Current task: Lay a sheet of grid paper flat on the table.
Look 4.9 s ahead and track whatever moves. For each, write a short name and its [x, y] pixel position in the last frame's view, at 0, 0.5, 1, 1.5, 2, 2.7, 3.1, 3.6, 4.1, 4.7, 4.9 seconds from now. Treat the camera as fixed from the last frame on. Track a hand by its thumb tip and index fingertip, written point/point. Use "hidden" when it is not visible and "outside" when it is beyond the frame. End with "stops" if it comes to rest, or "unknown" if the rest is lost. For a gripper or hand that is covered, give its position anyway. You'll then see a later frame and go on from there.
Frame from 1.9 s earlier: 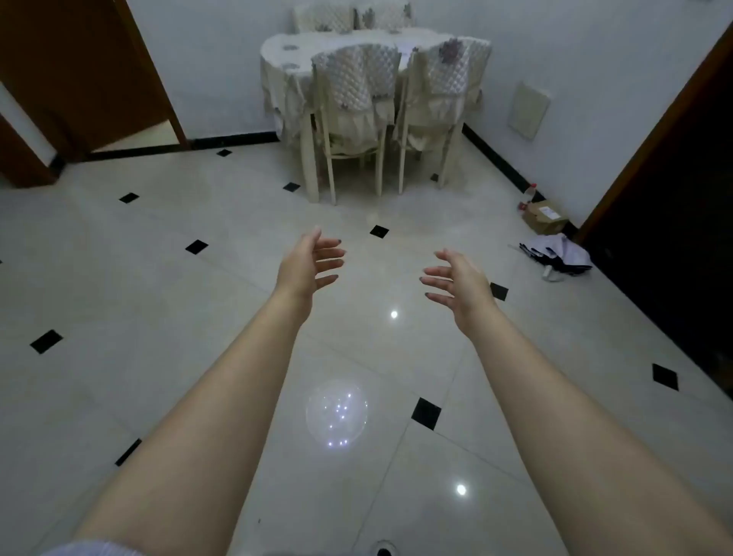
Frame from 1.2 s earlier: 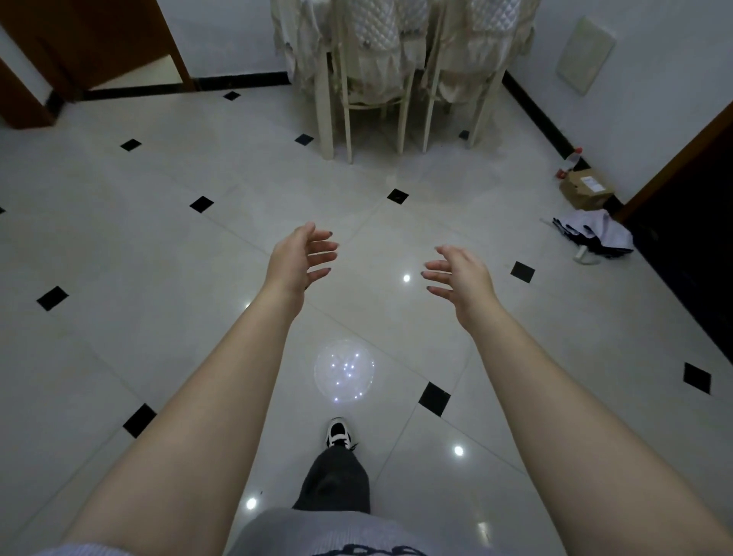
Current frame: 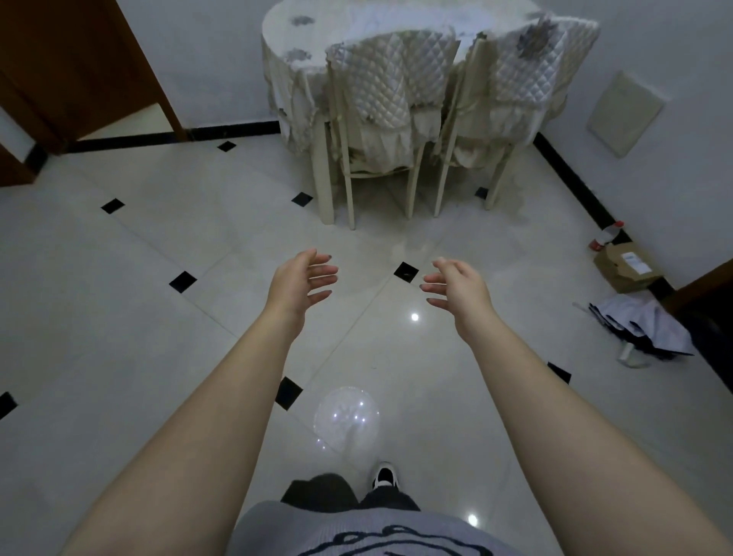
left hand: [312, 253]/[331, 262] [311, 189]/[326, 198] [310, 118]/[321, 131] [345, 61]/[354, 69] [361, 12]/[371, 20] outside outside [407, 15]/[404, 16] [420, 39]/[422, 34] [418, 34]/[419, 37] [423, 25]/[426, 27]
right hand: [439, 261]/[432, 267] [407, 202]/[402, 208] [390, 136]/[387, 141] [410, 88]/[406, 94] [423, 32]/[418, 38] outside [424, 2]/[421, 7] [427, 26]/[431, 25] [419, 36]/[423, 33] [425, 31]/[423, 30] [429, 23]/[425, 22]

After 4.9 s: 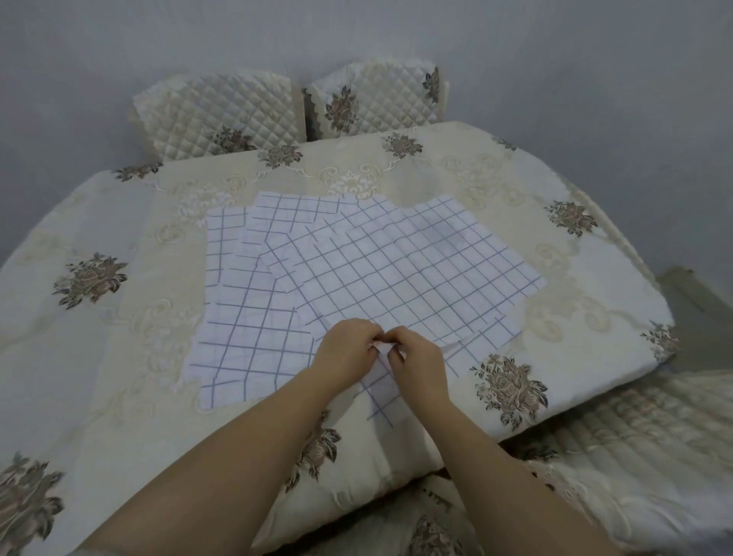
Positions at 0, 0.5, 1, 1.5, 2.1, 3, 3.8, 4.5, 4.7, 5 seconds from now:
white grid paper sheet: [412, 275] [413, 300] [433, 329] [461, 327] [511, 321] [532, 303] [499, 312] stops
left hand: [377, 339]/[383, 332] [357, 360]/[350, 364] [315, 358]/[314, 362] [354, 319]/[337, 333] [426, 338]/[427, 343] [457, 279]/[458, 283] [423, 282]/[418, 282] [402, 310]/[398, 308] [405, 325]/[406, 324] [424, 332]/[424, 333]
right hand: [393, 348]/[381, 339] [455, 341]/[439, 337] [540, 345]/[534, 347] [592, 326]/[586, 331] [613, 289]/[614, 299] [622, 242]/[630, 254] [548, 247]/[542, 248] [572, 254]/[575, 261] [576, 264]/[581, 275] [574, 270]/[587, 278]

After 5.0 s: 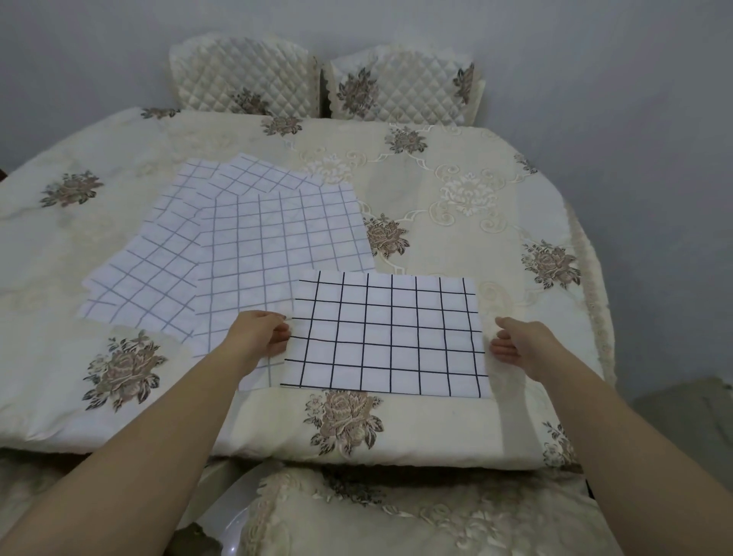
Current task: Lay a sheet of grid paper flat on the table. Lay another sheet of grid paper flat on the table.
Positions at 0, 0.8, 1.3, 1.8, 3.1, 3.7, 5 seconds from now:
white grid paper sheet: [386, 334] [417, 352] [439, 373] stops
white grid paper sheet: [281, 264] [281, 264] [281, 264] [281, 264] [281, 264] [285, 274] [230, 262]
left hand: [282, 323]/[286, 324] [333, 342]/[323, 341] [347, 363]/[341, 363] [305, 334]/[312, 341] [234, 366]/[241, 333] [268, 365]/[277, 333] [73, 316]/[83, 317]
right hand: [494, 321]/[500, 334] [501, 353]/[515, 352] [528, 382]/[536, 388] [488, 334]/[489, 336] [243, 368]/[270, 335] [271, 369]/[282, 338] [266, 312]/[265, 324]

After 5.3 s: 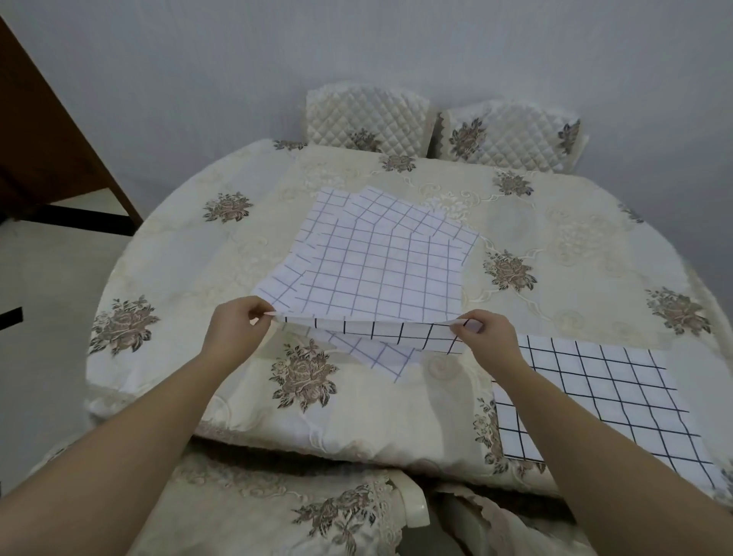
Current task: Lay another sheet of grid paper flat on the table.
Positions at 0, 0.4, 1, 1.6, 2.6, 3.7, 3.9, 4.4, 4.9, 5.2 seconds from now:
white grid paper sheet: [378, 284] [382, 279] [319, 297] [283, 319] [290, 336] [306, 326] [304, 325] [304, 325] [300, 339] [301, 344]
left hand: [266, 316]/[271, 316] [271, 276]/[271, 275] [189, 274]/[188, 276] [159, 295]/[154, 297] [191, 284]/[188, 284] [231, 264]/[232, 267] [216, 268]/[219, 273] [203, 290]/[203, 296] [208, 333]/[205, 331] [205, 347]/[203, 344]
right hand: [455, 325]/[455, 331] [467, 306]/[465, 314] [397, 301]/[415, 328] [372, 326]/[383, 351] [382, 332]/[381, 341] [395, 288]/[389, 294] [401, 299]/[396, 301] [385, 343]/[387, 346] [374, 365]/[379, 375] [370, 359]/[380, 370]

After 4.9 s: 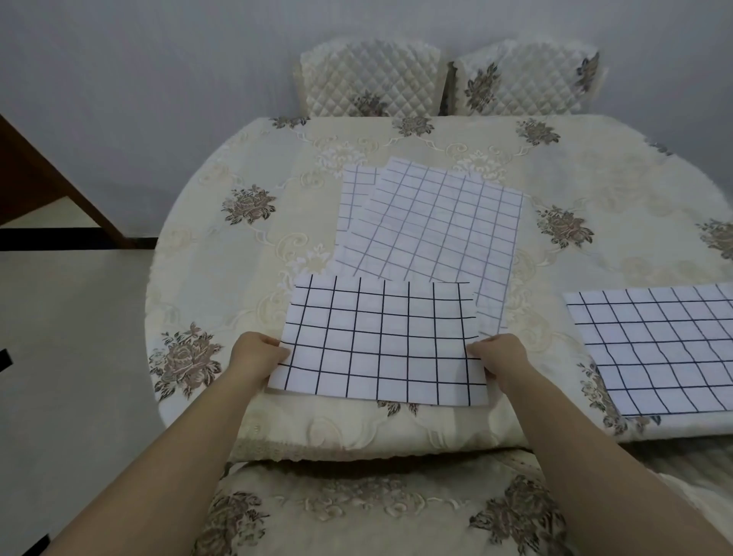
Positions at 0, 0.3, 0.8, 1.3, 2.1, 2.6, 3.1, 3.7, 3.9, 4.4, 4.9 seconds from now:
white grid paper sheet: [379, 338] [382, 344] [380, 350] stops
left hand: [287, 352]/[287, 352] [289, 369]/[285, 365] [283, 382]/[278, 376] [286, 387]/[280, 382] [379, 343]/[379, 320] [361, 346]/[349, 316] [357, 360]/[348, 330] [342, 376]/[320, 345] [333, 372]/[314, 345] [407, 319]/[429, 326] [648, 449]/[668, 467]
right hand: [469, 352]/[476, 361] [466, 347]/[477, 356] [475, 377]/[483, 373] [478, 380]/[483, 376] [390, 340]/[397, 320] [413, 347]/[439, 318] [398, 360]/[416, 329] [438, 370]/[468, 342] [437, 370]/[466, 342] [524, 330]/[508, 323] outside

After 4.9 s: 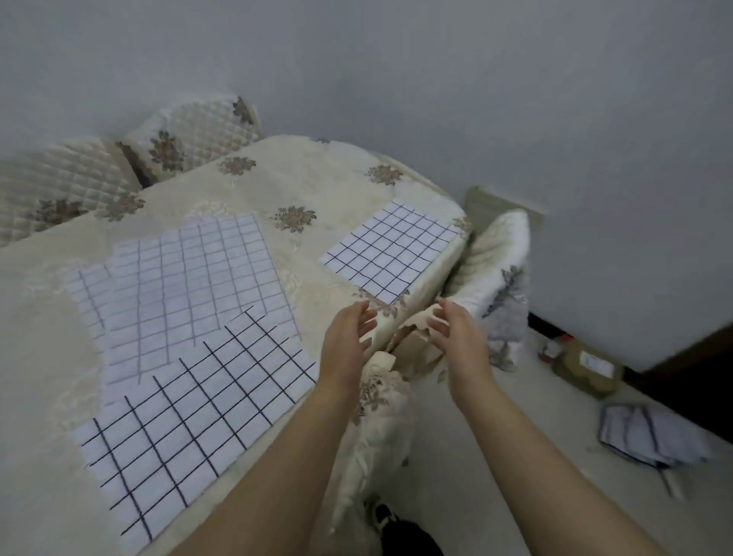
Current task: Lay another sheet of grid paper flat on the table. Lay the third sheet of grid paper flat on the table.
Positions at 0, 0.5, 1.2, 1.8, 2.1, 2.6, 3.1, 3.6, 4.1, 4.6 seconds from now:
left hand: [361, 305]/[378, 307] [527, 344]/[543, 349] [674, 280]/[686, 284] [545, 188]/[545, 191] [441, 168]/[443, 169] [382, 199]/[380, 200] [380, 232]/[363, 225] [379, 237]/[356, 233] [368, 248]/[338, 248] [406, 247]/[380, 245]
right hand: [444, 303]/[430, 307] [627, 386]/[609, 378] outside/[720, 310] [580, 203]/[575, 206] [483, 161]/[476, 163] [409, 193]/[402, 195] [384, 239]/[368, 225] [386, 232]/[376, 217] [405, 215]/[394, 205] [405, 250]/[392, 235]

